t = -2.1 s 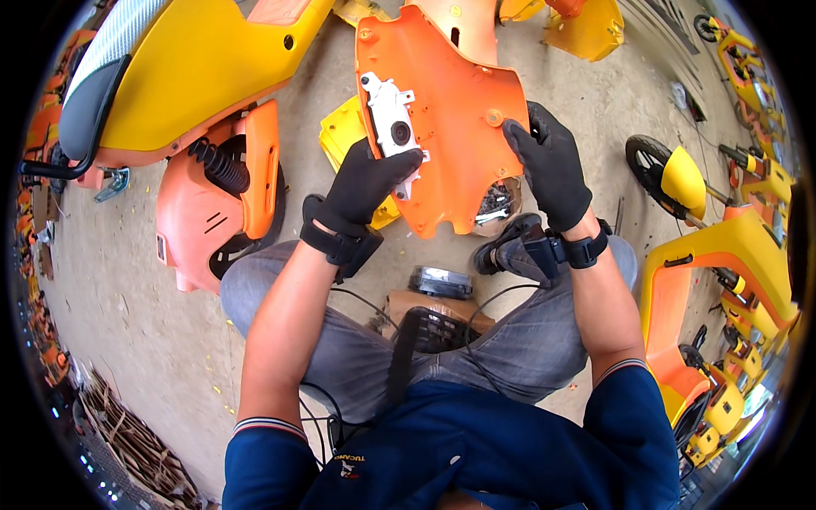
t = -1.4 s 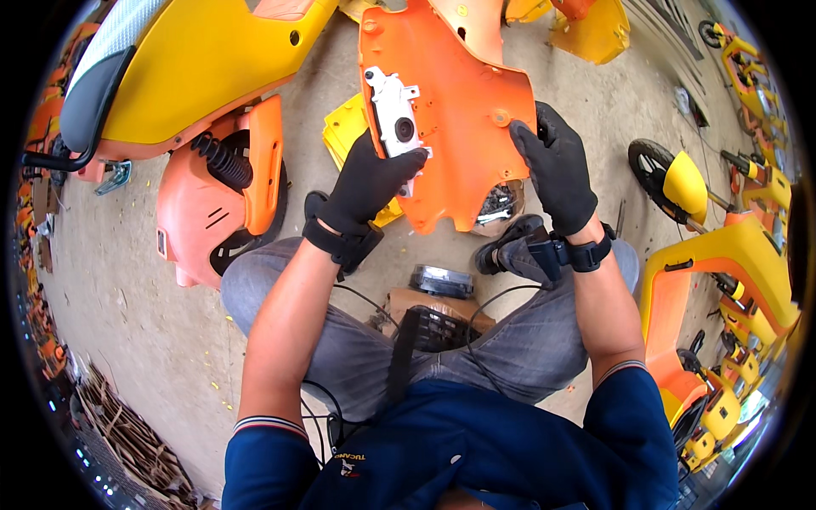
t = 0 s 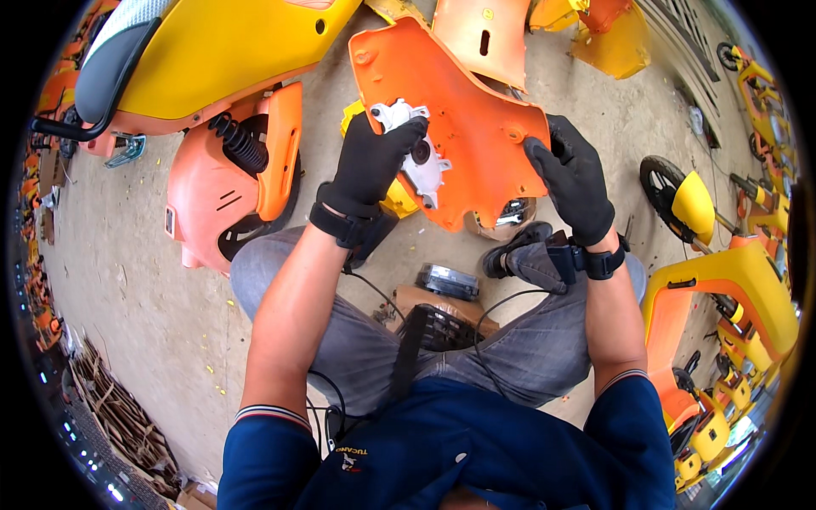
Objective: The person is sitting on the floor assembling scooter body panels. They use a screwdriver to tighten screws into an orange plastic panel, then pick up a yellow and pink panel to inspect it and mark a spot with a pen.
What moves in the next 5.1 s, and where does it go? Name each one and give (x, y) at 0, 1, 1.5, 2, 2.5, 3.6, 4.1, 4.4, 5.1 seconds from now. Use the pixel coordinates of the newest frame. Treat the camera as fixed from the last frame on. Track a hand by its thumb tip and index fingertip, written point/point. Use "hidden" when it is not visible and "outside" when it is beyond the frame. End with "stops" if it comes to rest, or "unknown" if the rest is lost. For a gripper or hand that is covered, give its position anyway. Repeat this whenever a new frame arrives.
left hand: (421, 121)/(419, 111) (398, 124)/(408, 80) (393, 123)/(376, 75) (383, 131)/(372, 84) (385, 132)/(377, 88) (393, 140)/(382, 89) (398, 138)/(390, 91) (392, 138)/(385, 96) (422, 124)/(423, 96)
right hand: (529, 145)/(526, 121) (558, 121)/(537, 119) (534, 170)/(531, 179) (500, 204)/(503, 203) (497, 198)/(497, 196) (497, 212)/(499, 206) (493, 202)/(498, 198) (493, 203)/(497, 198) (534, 186)/(535, 188)

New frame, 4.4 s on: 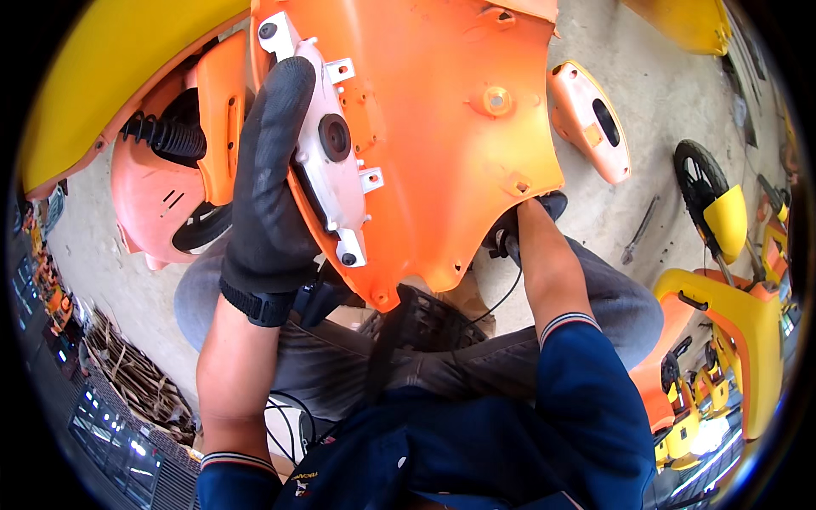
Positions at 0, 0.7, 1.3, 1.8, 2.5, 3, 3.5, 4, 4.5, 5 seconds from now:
orange plastic scooter panel with white light: (418, 130) (436, 133) (466, 188) (474, 195) (473, 195) (471, 202) (472, 198) (472, 200) (478, 218) (481, 220)
left hand: (320, 138)/(301, 68) (361, 126)/(378, 56) (418, 152)/(452, 97) (421, 130)/(461, 113) (426, 137)/(456, 111) (430, 142)/(457, 129) (435, 149)/(455, 128) (415, 137)/(451, 130) (465, 174)/(476, 135) (478, 197)/(476, 133)
right hand: (503, 159)/(509, 152) (557, 161)/(557, 162) (493, 173)/(490, 165) (494, 142)/(490, 133) (471, 149)/(470, 126) (478, 153)/(477, 140) (471, 149)/(474, 132) (473, 148)/(474, 134) (468, 161)/(471, 143) (469, 156)/(469, 141)

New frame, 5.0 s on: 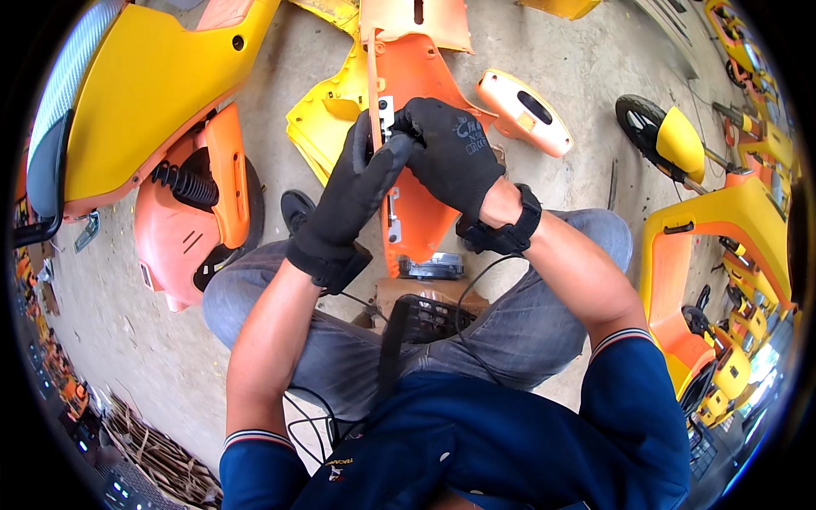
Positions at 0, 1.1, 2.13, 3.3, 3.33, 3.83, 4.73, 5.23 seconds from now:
orange plastic scooter panel with white light: (420, 168) (417, 162) (407, 131) (409, 129) (407, 135) (409, 134) (400, 144) (394, 137)
short black screwdriver: hidden hidden hidden hidden hidden hidden (426, 132) (402, 168)
left hand: (406, 146)/(402, 121) (396, 139)/(396, 128) (364, 122)/(372, 108) (367, 127)/(371, 110) (368, 127)/(372, 110) (370, 128)/(375, 112) (345, 111)/(379, 100) (342, 108)/(373, 101)
right hand: (404, 138)/(402, 130) (398, 133)/(401, 129) (391, 186)/(391, 162) (398, 183)/(399, 174) (398, 184)/(399, 175) (393, 186)/(397, 178) (417, 151)/(405, 110) (416, 181)/(399, 155)

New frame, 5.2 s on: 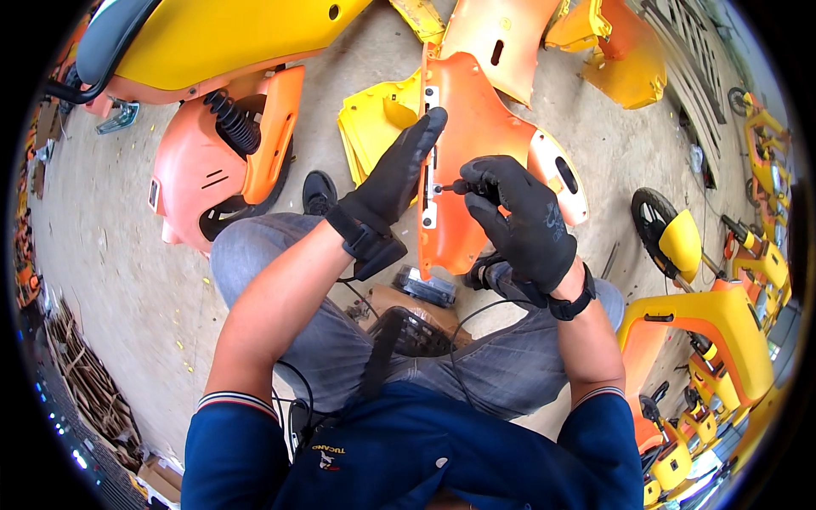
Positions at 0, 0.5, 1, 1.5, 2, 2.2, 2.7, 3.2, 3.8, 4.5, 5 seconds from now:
left hand: (434, 115)/(456, 120) (435, 117)/(448, 123) (436, 121)/(444, 136) (434, 122)/(444, 121) (433, 123)/(444, 125) (432, 122)/(446, 121) (431, 121)/(445, 121) (434, 123)/(446, 124) (431, 120)/(447, 115) unknown
right hand: (476, 203)/(472, 176) (467, 208)/(463, 185) (463, 207)/(456, 184) (459, 209)/(462, 188) (464, 210)/(458, 185) (459, 213)/(457, 185) (464, 213)/(464, 179) (464, 209)/(465, 178) (466, 214)/(470, 182) stops

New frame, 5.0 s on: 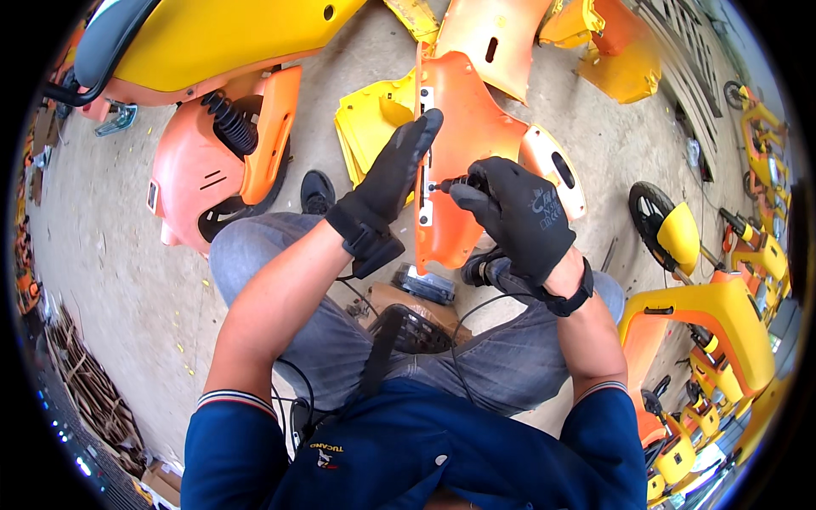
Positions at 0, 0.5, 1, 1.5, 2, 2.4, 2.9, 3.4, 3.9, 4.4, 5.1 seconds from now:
orange plastic scooter panel with white light: (459, 156) (459, 156) (460, 156) (459, 156) (460, 156) (459, 157) (460, 157) (461, 158) (463, 165) (466, 173) (468, 182)
short black screwdriver: (459, 185) (459, 186) (461, 186) (461, 186) (459, 188) (456, 189) (455, 190) (455, 188) (494, 147) (486, 145) (485, 151)
small dark screw: (432, 187) (431, 188) (432, 187) (431, 187) (432, 188) (431, 189) (432, 190) (431, 190) (436, 194) (436, 199) (438, 206)
left hand: (431, 119)/(446, 116) (429, 121)/(443, 115) (430, 121)/(442, 117) (431, 122)/(443, 115) (431, 123)/(442, 118) (432, 123)/(442, 120) (434, 122)/(447, 127) (432, 120)/(448, 132) (433, 119)/(461, 127) (440, 125)/(466, 132) (447, 132)/(468, 140)
right hand: (469, 205)/(471, 173) (471, 204)/(471, 176) (471, 206)/(469, 174) (469, 207)/(464, 175) (465, 206)/(465, 179) (463, 208)/(460, 180) (466, 209)/(459, 182) (451, 203)/(458, 179) (495, 167)/(498, 129) (497, 167)/(488, 138) (495, 169)/(486, 138)

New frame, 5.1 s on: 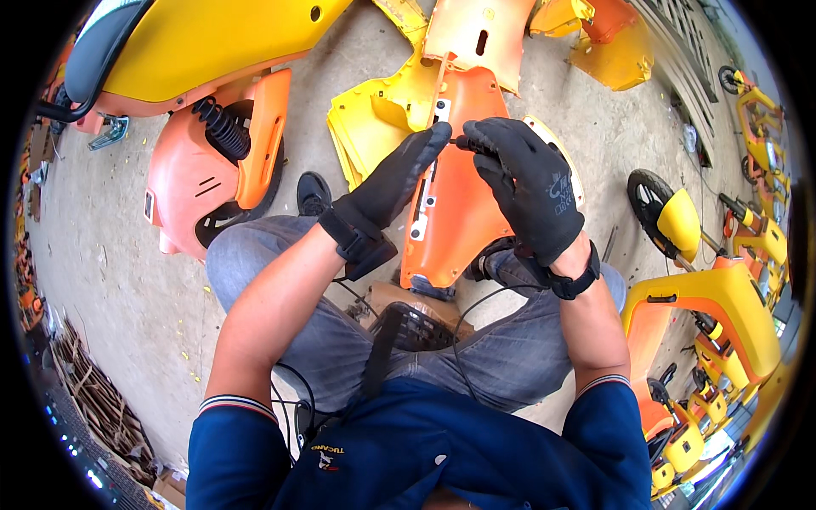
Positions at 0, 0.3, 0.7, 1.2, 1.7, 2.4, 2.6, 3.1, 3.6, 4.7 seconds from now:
left hand: (436, 127)/(458, 134) (436, 129)/(461, 139) (439, 128)/(463, 132) (445, 140)/(464, 138) (443, 141)/(461, 141) (443, 139)/(461, 147) (443, 139)/(460, 142) (442, 137)/(461, 146) (446, 148)/(460, 139) (441, 138)/(464, 141)

